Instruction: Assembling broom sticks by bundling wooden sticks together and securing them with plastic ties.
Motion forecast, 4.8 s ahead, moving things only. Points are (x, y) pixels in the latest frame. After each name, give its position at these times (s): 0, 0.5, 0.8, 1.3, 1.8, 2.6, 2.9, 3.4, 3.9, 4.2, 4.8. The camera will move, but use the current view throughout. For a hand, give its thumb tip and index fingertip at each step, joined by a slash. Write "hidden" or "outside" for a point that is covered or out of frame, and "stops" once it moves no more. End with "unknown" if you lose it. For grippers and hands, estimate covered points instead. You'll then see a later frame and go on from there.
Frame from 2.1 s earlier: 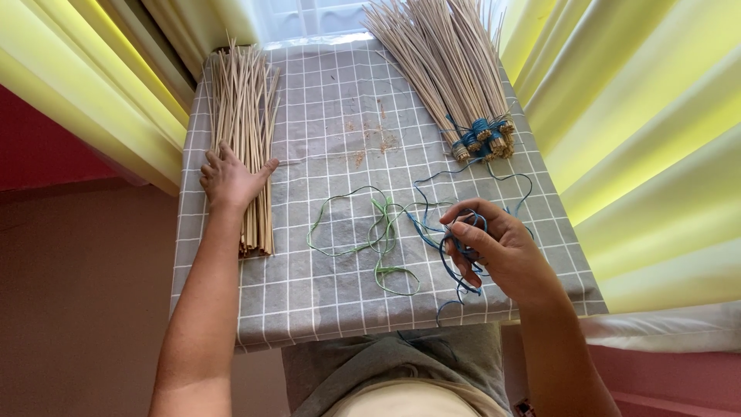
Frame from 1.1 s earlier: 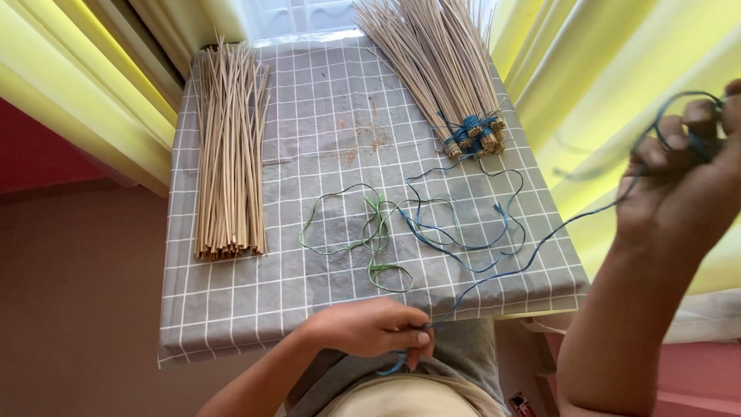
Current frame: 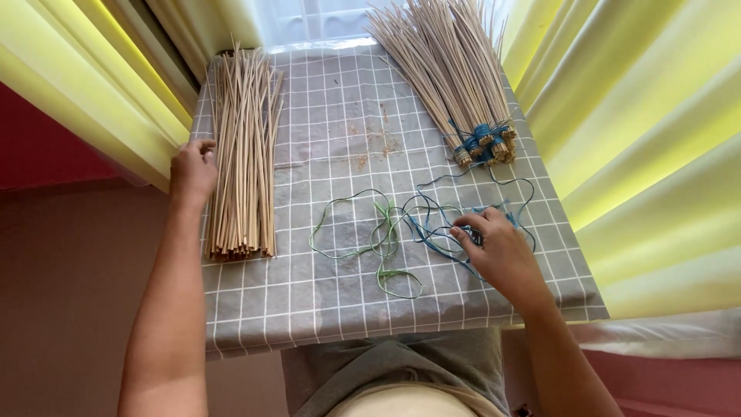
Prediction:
pile of loose wooden sticks: (243, 156) (246, 153) (247, 153) (248, 153) (250, 150) (254, 145) (255, 147) (251, 145) stops
left hand: (209, 155)/(215, 146) (211, 162)/(219, 153) (214, 161)/(221, 151) (216, 159)/(221, 150) (257, 132)/(219, 150) (275, 153)/(225, 137) (280, 150)/(223, 136) (272, 157)/(224, 132) (283, 151)/(226, 131) (276, 162)/(233, 130) (247, 143)/(226, 143)
right hand: (456, 233)/(455, 225) (445, 247)/(460, 214) (448, 247)/(462, 217) (447, 247)/(458, 220) (448, 246)/(459, 222) (449, 244)/(459, 221) (471, 246)/(473, 218) (535, 236)/(502, 202) (473, 110)/(482, 111) (461, 106)/(487, 98) (480, 94)/(496, 90)

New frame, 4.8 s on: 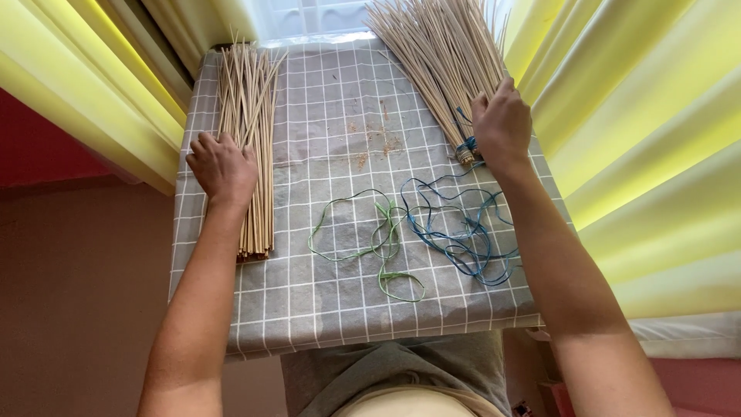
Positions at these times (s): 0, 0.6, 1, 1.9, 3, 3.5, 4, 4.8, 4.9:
pile of loose wooden sticks: (247, 148) (250, 188) stops
bundle of wooden sticks: (472, 75) (471, 114) (381, 143) (379, 142) (318, 140) (275, 137) (270, 135) (221, 151) (227, 149)
blue plastic tie: hidden (484, 234) (410, 289) (370, 286) (395, 260) (405, 257) (405, 257) (493, 249) (476, 238)
left hand: (246, 145)/(224, 146) (285, 140)/(278, 144) (398, 163)/(404, 172) (393, 160)/(387, 167) (328, 143)/(342, 153) (303, 154)/(321, 158) (324, 162)/(338, 164) (252, 156)/(276, 162) (264, 157)/(282, 160)
right hand: (484, 96)/(500, 91) (486, 179)/(473, 183) (413, 237)/(392, 234) (382, 277)/(372, 273) (416, 266)/(410, 265) (436, 246)/(417, 243) (410, 236)/(389, 226) (447, 241)/(439, 218) (449, 246)/(432, 228)

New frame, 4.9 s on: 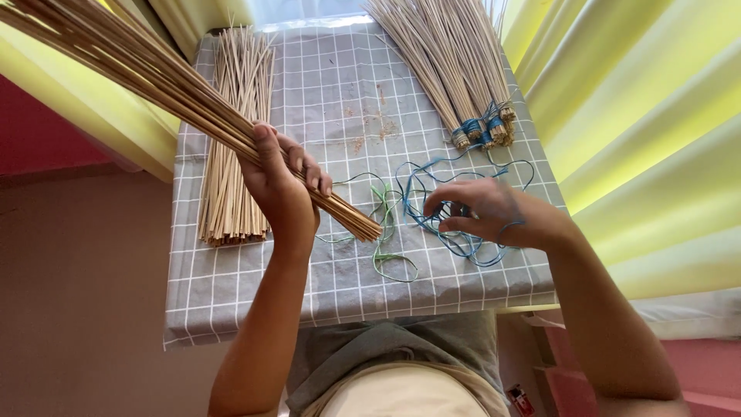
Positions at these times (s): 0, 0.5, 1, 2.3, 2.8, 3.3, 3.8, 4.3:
pile of loose wooden sticks: (235, 158) (235, 158) (235, 158) (235, 158) (235, 158) (235, 158) (244, 125) (245, 127)
bundle of wooden sticks: (220, 125) (246, 126) (241, 127) (310, 144) (230, 120) (241, 127) hidden hidden
blue plastic tie: (469, 215) (436, 220) (442, 219) (439, 234) stops
left hand: (257, 132)/(275, 136) (280, 139)/(294, 140) (274, 143)/(289, 144) (327, 168)/(321, 192) (245, 139)/(225, 147) (258, 142)/(224, 155) (273, 142)/(225, 135) (279, 141)/(243, 109)
right hand: (442, 225)/(426, 207) (432, 187)/(413, 178) (454, 191)/(440, 175) (328, 274)/(339, 234) (334, 299)/(328, 271) (336, 301)/(327, 276) (336, 276)/(325, 254) (343, 285)/(332, 264)

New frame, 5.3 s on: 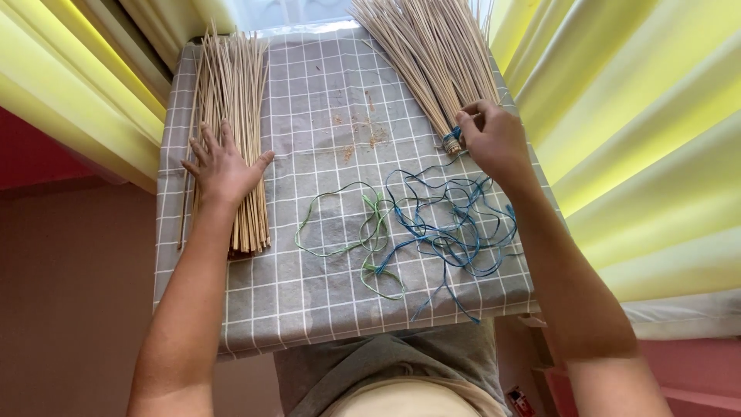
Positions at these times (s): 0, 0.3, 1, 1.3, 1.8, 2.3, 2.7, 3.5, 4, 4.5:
pile of loose wooden sticks: (234, 141) (232, 156) stops
bundle of wooden sticks: hidden hidden hidden (454, 63) (453, 59) (457, 61) (415, 125) (346, 138) (367, 144) (335, 139)
blue plastic tie: hidden hidden hidden hidden hidden hidden (455, 258) (372, 275) (363, 284) (365, 274)
left hand: (272, 149)/(224, 122) (301, 160)/(271, 132) (376, 219)/(366, 193) (374, 223)/(358, 197) (366, 220)/(350, 195) (372, 221)/(361, 199) (389, 182)/(419, 153) (352, 146)/(351, 173) (367, 155)/(362, 180) (336, 141)/(337, 169)
right hand: (459, 115)/(462, 117) (434, 129)/(456, 119) (469, 99)/(483, 102) (453, 115)/(475, 111) (451, 99)/(475, 92) (482, 107)/(491, 95) (460, 211)/(438, 197) (393, 275)/(383, 265) (380, 282)/(374, 275) (378, 284)/(381, 276)

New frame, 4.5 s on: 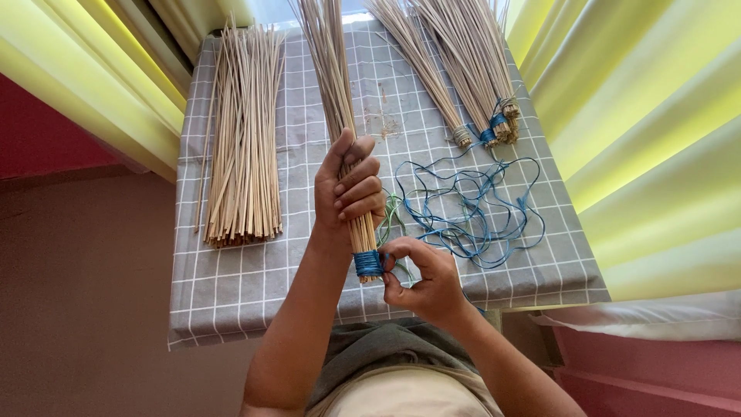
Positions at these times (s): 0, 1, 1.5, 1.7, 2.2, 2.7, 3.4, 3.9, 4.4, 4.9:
bundle of wooden sticks: (342, 130) (309, 127) (249, 134) (238, 139) (223, 141) (213, 152) (194, 162) (194, 163) (235, 133) (180, 153)
blue plastic tie: (368, 263) (377, 245) (387, 228) (387, 225) (387, 221) (386, 220) (371, 213) (360, 214) (393, 215) (425, 180)
left hand: (342, 131)/(342, 158) (319, 139)/(325, 162) (294, 145)/(306, 168) (287, 147)/(302, 170) (283, 148)/(303, 178) (271, 152)/(295, 179) (242, 155)/(264, 176) (245, 158)/(270, 181) (296, 145)/(327, 179) (211, 146)/(244, 175)
right hand: (381, 273)/(384, 265) (390, 260)/(386, 252) (422, 236)/(423, 228) (417, 231)/(407, 217) (378, 252)/(393, 226) (392, 242)/(366, 230) (425, 236)/(420, 233) (460, 211)/(446, 203) (380, 219)/(378, 194) (414, 182)/(402, 172)

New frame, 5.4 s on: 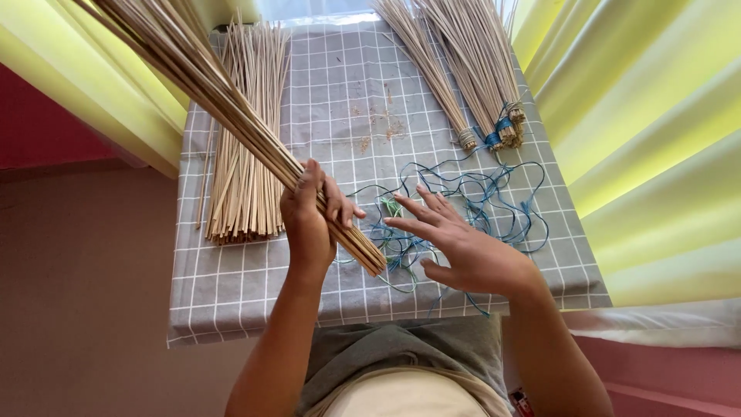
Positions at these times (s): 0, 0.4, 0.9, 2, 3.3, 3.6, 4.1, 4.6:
pile of loose wooden sticks: (244, 156) (244, 156) (244, 156) (244, 156) (252, 121) (256, 121) (255, 115) (272, 109)
bundle of wooden sticks: (255, 133) (336, 135) (325, 127) (243, 119) hidden hidden hidden hidden
left hand: (304, 164)/(317, 195) (378, 181)/(387, 204) (352, 165)/(337, 182) (259, 134)/(234, 146) (273, 143)/(239, 115) (286, 144)/(237, 116) (296, 149)/(249, 108) (285, 148)/(249, 112)
right hand: (426, 263)/(387, 218) (370, 255)/(369, 247) (341, 250)/(348, 252) (343, 304)/(332, 293) (345, 305)/(332, 300) (345, 305)/(331, 300) (348, 306)/(333, 303) (437, 159)/(428, 161)

